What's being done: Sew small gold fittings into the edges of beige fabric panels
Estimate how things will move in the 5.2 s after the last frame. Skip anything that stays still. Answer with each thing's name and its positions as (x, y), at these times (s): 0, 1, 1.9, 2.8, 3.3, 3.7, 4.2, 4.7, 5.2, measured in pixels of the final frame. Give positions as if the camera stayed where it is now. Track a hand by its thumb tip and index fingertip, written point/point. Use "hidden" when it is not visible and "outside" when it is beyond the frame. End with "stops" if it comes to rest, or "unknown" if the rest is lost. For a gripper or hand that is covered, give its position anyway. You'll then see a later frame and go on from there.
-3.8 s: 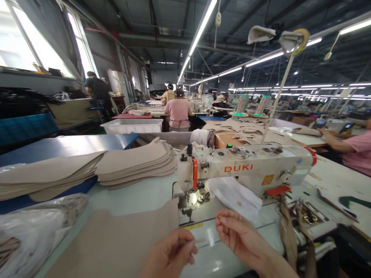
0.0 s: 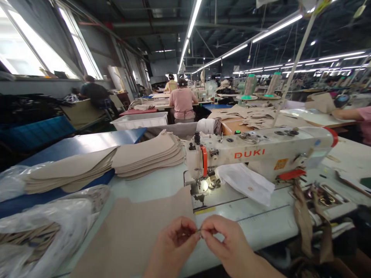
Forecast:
beige fabric panel: (138, 234) (138, 234) (138, 234) (144, 243) (148, 238) (150, 233) (151, 231) (153, 227) (153, 225)
small gold fitting: (199, 232) (201, 232) (198, 227) (193, 197) (194, 197) hidden hidden hidden hidden
left hand: (201, 235)/(194, 234) (198, 233)/(199, 238) (188, 223)/(190, 228) (188, 206)/(191, 200) (191, 199)/(194, 205) (192, 199)/(194, 203) (192, 199)/(194, 205) stops
right hand: (204, 235)/(202, 243) (206, 234)/(202, 237) (206, 228)/(204, 234) (194, 200)/(194, 203) (193, 199)/(194, 203) (207, 224)/(203, 222) (195, 222)/(195, 220) stops

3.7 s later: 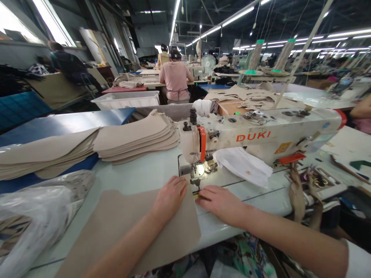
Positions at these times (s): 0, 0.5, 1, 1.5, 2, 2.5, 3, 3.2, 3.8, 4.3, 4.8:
beige fabric panel: (133, 230) (133, 229) (133, 227) (134, 226) (134, 225) (134, 226) (134, 225) (134, 226) (133, 227) (133, 227) (138, 220)
right hand: (202, 207)/(198, 205) (190, 205)/(190, 204) (189, 206)/(189, 204) (189, 205)/(189, 204) (189, 205)/(189, 204) (189, 205)/(189, 203) (189, 205)/(188, 204) (189, 204)/(188, 203) (190, 202)/(188, 200) (191, 197)/(190, 195) (192, 195)/(192, 193)

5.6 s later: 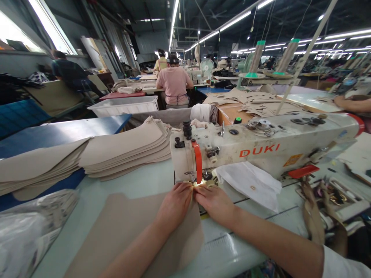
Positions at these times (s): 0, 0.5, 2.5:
beige fabric panel: (137, 234) (138, 233) (136, 225)

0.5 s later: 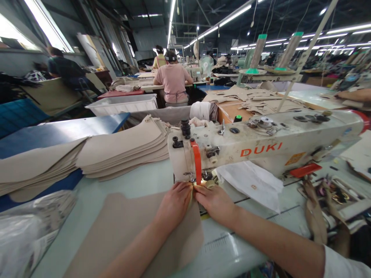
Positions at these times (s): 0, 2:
beige fabric panel: (137, 234) (135, 226)

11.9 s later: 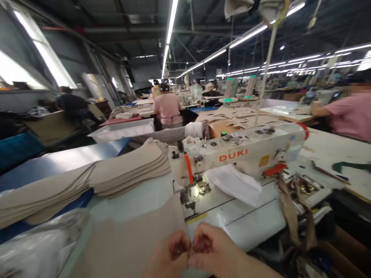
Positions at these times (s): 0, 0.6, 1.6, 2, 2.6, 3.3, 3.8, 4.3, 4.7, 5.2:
beige fabric panel: (130, 244) (130, 244) (130, 244) (130, 244) (119, 268) (121, 275) (125, 273) (128, 267) (130, 263) (133, 257)
small gold fitting: (191, 250) (189, 249) (191, 247) (189, 250) (188, 223) (182, 209) (186, 209) hidden hidden hidden
right hand: (187, 269)/(195, 253) (197, 249)/(196, 259) (196, 248)/(191, 256) (197, 252)/(194, 259) (195, 225)/(192, 225) (181, 215)/(184, 217) (189, 210)/(188, 216) (190, 236)/(191, 232) (187, 236)/(187, 236) (187, 236)/(187, 236)

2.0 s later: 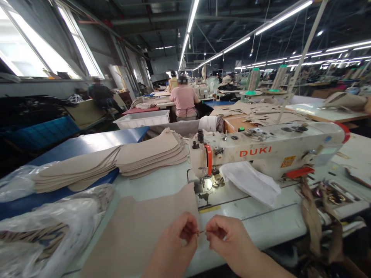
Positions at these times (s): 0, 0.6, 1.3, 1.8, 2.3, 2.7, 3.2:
beige fabric panel: (142, 232) (145, 234) (149, 240) (151, 239) (155, 235) (156, 232) (159, 227)
small gold fitting: (202, 232) (201, 209) (196, 196) (199, 196) hidden hidden hidden
left hand: (193, 238)/(197, 237) (190, 202)/(192, 192) (193, 202)/(196, 203) (194, 200)/(197, 205) (194, 200)/(197, 205) (195, 200)/(198, 204) (197, 199)/(199, 203)
right hand: (210, 236)/(207, 241) (207, 212)/(205, 211) (194, 200)/(197, 203) (202, 198)/(200, 203) (203, 221)/(203, 218) (200, 220)/(199, 220) (199, 220)/(199, 220)

